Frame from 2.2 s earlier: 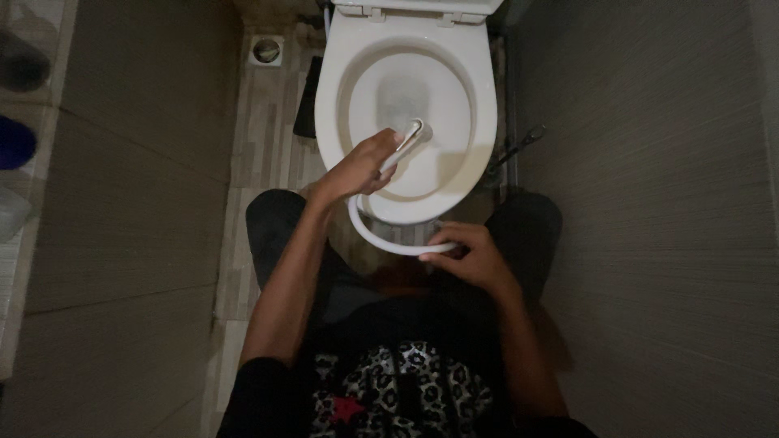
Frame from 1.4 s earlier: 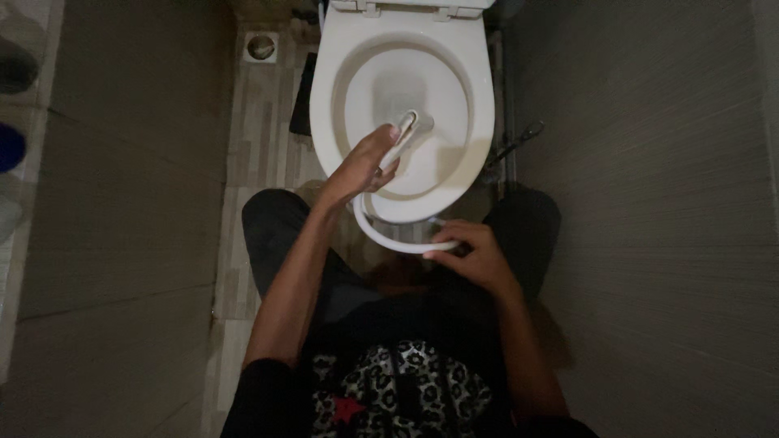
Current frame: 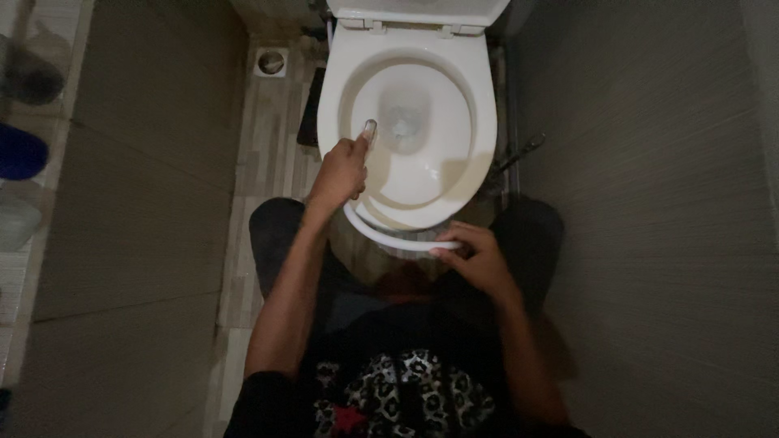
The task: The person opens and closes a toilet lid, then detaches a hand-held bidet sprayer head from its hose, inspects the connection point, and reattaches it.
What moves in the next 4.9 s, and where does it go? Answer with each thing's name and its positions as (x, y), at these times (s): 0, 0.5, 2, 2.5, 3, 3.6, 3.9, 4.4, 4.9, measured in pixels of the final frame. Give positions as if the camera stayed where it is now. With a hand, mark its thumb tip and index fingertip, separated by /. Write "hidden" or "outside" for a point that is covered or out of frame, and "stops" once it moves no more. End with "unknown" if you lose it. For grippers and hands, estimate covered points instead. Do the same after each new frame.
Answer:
white bidet sprayer with hose: (366, 136) (390, 158) (413, 110) (428, 139) (410, 157) (369, 126) (352, 110) (358, 101) (378, 100)
left hand: (368, 133)/(367, 159) (389, 143)/(388, 177) (405, 122)/(418, 120) (427, 137)/(431, 148) (413, 152)/(403, 177) (366, 129)/(369, 142) (348, 118)/(358, 122) (354, 114)/(365, 112) (373, 112)/(382, 112)
right hand: (433, 252)/(438, 245) (431, 259)/(439, 250) (435, 261)/(443, 252) (436, 268)/(442, 255) (436, 265)/(441, 255) (429, 259)/(434, 250) (430, 254)/(435, 246) (430, 255)/(437, 245) (437, 253)/(444, 245)

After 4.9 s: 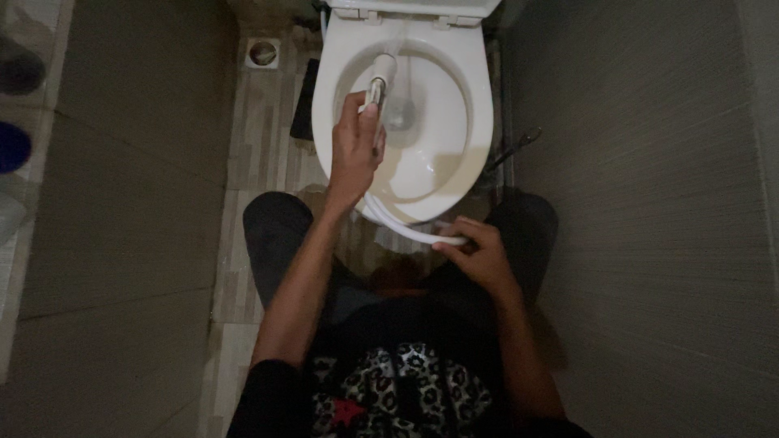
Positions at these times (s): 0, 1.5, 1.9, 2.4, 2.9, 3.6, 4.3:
white bidet sprayer with hose: (377, 91) (396, 97) (418, 99) (405, 93) (414, 90) (399, 84) (385, 94)
left hand: (373, 104)/(382, 104) (391, 113)/(400, 108) (413, 114)/(418, 109) (401, 109)/(409, 104) (407, 106)/(416, 102) (392, 102)/(401, 92) (386, 102)/(391, 103)
right hand: (435, 247)/(442, 239) (440, 244)/(457, 246) (445, 249)/(463, 249) (445, 246)/(460, 245) (446, 244)/(464, 245) (447, 239)/(461, 240) (445, 239)/(455, 240)

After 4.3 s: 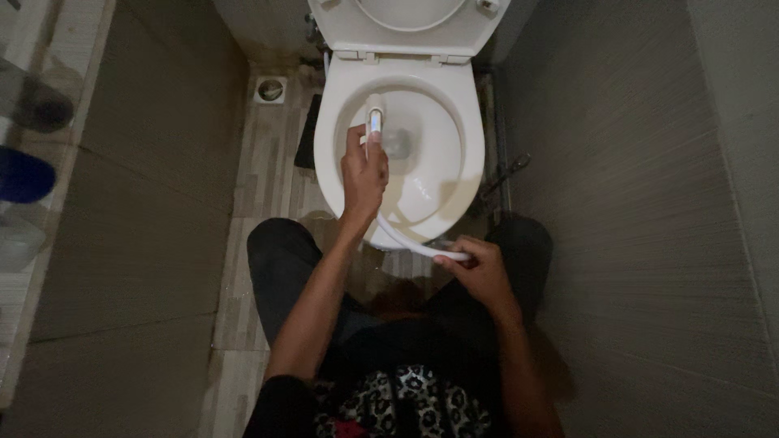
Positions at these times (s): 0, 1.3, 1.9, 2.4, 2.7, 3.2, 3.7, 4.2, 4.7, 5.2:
white bidet sprayer with hose: (375, 125) (366, 141) (354, 149) (370, 161) (386, 177) (394, 172) (374, 154) (352, 142) (368, 149) (384, 167)
left hand: (375, 133)/(381, 133) (363, 150)/(373, 154) (352, 152)/(359, 167) (368, 162)/(369, 181) (382, 168)/(384, 191) (388, 159)/(392, 186) (364, 145)/(378, 160) (346, 144)/(363, 152) (363, 147)/(372, 165) (376, 160)/(383, 183)
right hand: (437, 260)/(447, 261) (424, 270)/(435, 265) (423, 268)/(432, 264) (422, 273)/(436, 269) (423, 276)/(439, 272) (425, 277)/(437, 270) (427, 271)/(441, 267) stops

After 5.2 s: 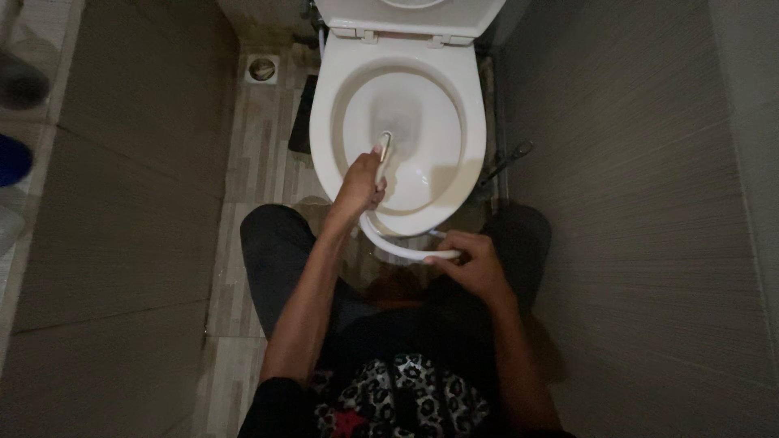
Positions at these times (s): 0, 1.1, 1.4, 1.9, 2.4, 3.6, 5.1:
white bidet sprayer with hose: (385, 153) (365, 144) (360, 139) (350, 124) (346, 132) (379, 167) (456, 169)
left hand: (377, 146)/(384, 170) (349, 134)/(369, 171) (340, 129)/(365, 166) (342, 125)/(359, 133) (344, 136)/(352, 144) (374, 151)/(385, 174) (423, 209)/(421, 233)
right hand: (428, 260)/(441, 257) (425, 259)/(441, 253) (424, 257)/(438, 253) (424, 255)/(436, 251) (422, 254)/(433, 249) (423, 262)/(433, 258) (491, 171)/(448, 153)

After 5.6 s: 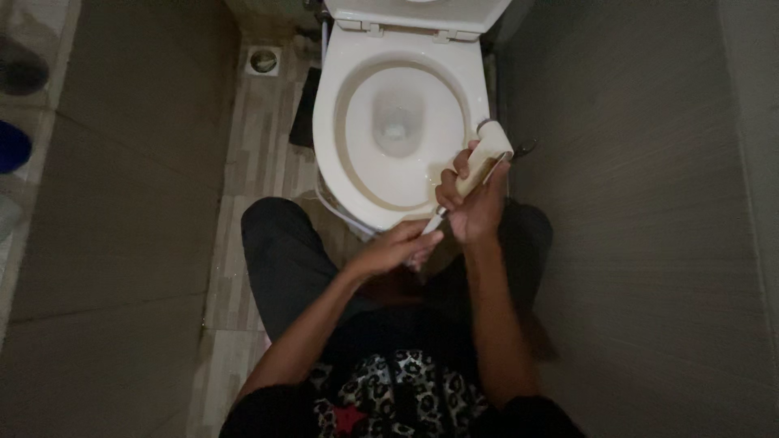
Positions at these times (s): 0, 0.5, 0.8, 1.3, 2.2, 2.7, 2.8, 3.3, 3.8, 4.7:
white bidet sprayer with hose: (481, 159) (465, 153) (451, 153) (440, 152) (452, 142) (467, 141) (459, 139) (436, 146) (437, 146) (456, 168)
left hand: (438, 235)/(431, 248) (425, 231)/(423, 229) (416, 224)/(412, 238) (419, 231)/(424, 223) (417, 225)/(411, 228) (427, 221)/(424, 224) (426, 221)/(422, 222) (423, 223)/(422, 219) (426, 226)/(426, 221) (414, 250)/(401, 255)
right hand: (513, 162)/(471, 147) (488, 152)/(452, 145) (470, 156)/(441, 142) (457, 155)/(425, 146) (466, 146)/(439, 134) (482, 145)/(452, 132) (476, 144)/(447, 132) (452, 141)/(425, 141) (454, 139)/(430, 142) (471, 148)/(449, 160)

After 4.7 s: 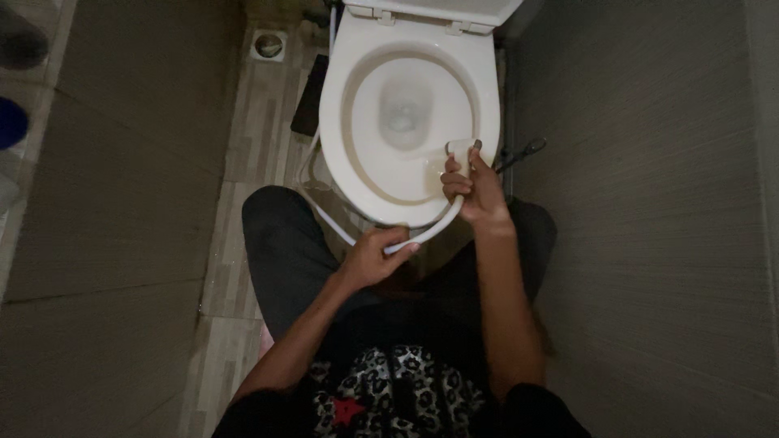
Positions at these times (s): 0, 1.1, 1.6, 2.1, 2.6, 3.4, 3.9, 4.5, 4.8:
white bidet sprayer with hose: (461, 164) (514, 135) (483, 129) (477, 132) (423, 120) (327, 61) (118, 118) outside outside
left hand: (416, 246)/(402, 250) (419, 224)/(412, 230) (415, 230)/(405, 234) (410, 232)/(410, 221) (410, 198)/(418, 175) (363, 149)/(353, 123) (225, 174)/(175, 141) (45, 244)/outside outside
right hand: (476, 145)/(453, 156) (534, 139)/(502, 132) (504, 128)/(469, 129) (507, 126)/(457, 122) (447, 157)/(429, 150) (372, 203)/(365, 187) (304, 209)/(296, 192) (196, 217)/(182, 203) (139, 217)/(121, 205)

